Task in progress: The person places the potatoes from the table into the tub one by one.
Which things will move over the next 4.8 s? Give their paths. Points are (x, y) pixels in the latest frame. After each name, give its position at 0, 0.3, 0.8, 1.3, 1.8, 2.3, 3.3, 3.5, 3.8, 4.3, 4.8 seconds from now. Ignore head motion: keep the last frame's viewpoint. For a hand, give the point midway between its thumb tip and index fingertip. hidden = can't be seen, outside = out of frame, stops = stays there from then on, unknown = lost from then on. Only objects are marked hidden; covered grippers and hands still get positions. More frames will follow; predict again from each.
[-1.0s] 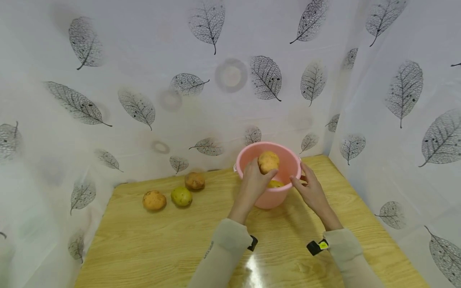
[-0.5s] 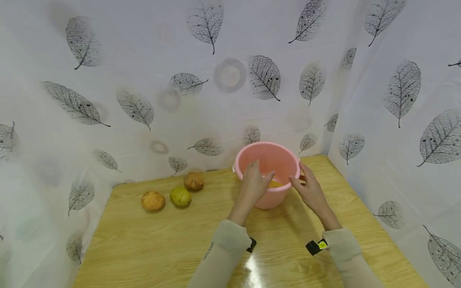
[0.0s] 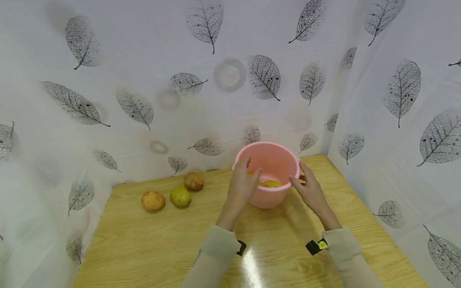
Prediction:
left hand: (255, 163) (240, 163) (214, 167) (191, 173) (168, 180) (161, 184) (168, 191) (172, 193) (175, 197) stops

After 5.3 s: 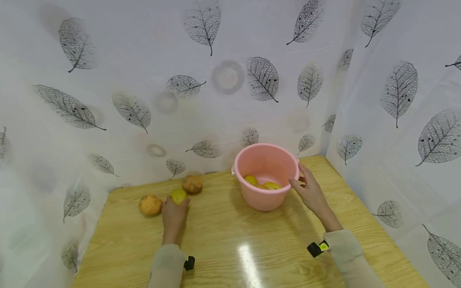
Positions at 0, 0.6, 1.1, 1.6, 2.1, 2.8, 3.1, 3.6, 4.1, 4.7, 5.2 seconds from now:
greenish-yellow potato: (178, 198) (178, 197) (178, 198) (175, 196) (171, 190) (165, 177) (163, 175) (162, 175) (175, 171) (202, 165) (223, 161)
left hand: (178, 199) (177, 200) (176, 200) (172, 198) (169, 191) (163, 177) (161, 175) (161, 175) (175, 170) (204, 165) (225, 162)

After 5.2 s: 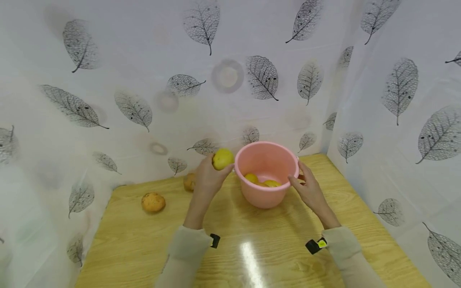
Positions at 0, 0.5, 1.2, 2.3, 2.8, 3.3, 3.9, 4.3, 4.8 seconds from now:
greenish-yellow potato: (223, 159) (245, 158) (268, 162) (263, 169) stops
left hand: (225, 159) (249, 159) (269, 163) (266, 161) (247, 159) (217, 163) (186, 171) (165, 177) (144, 184)

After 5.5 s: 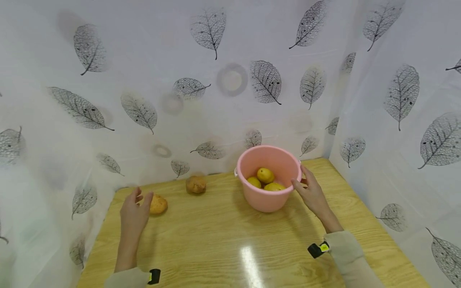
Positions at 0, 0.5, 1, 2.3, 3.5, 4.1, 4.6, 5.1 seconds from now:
large orange-tan potato: (156, 205) (156, 205) (156, 204) (159, 202) (154, 195) (151, 186) (146, 179) (145, 177)
left hand: (143, 191) (146, 201) (153, 207) (156, 205) (153, 199) (150, 190) (143, 182) (141, 180)

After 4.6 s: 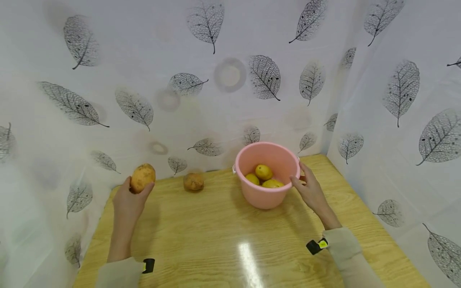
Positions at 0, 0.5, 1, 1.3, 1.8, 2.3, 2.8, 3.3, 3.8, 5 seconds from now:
large orange-tan potato: (143, 178) (141, 176) (143, 176) (149, 175) (159, 173) (176, 167) (197, 163) (217, 158) (242, 155) (272, 162)
left hand: (139, 181) (138, 179) (140, 178) (145, 177) (156, 173) (175, 168) (195, 163) (218, 159) (244, 157) (271, 162)

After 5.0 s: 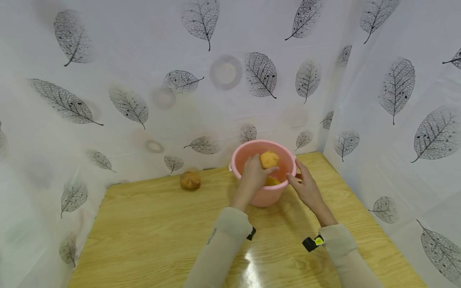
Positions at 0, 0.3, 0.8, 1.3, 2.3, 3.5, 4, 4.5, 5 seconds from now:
large orange-tan potato: (269, 160) (272, 174) stops
left hand: (268, 160) (268, 160) (264, 159) (247, 154) (191, 161) (182, 176) (190, 183) stops

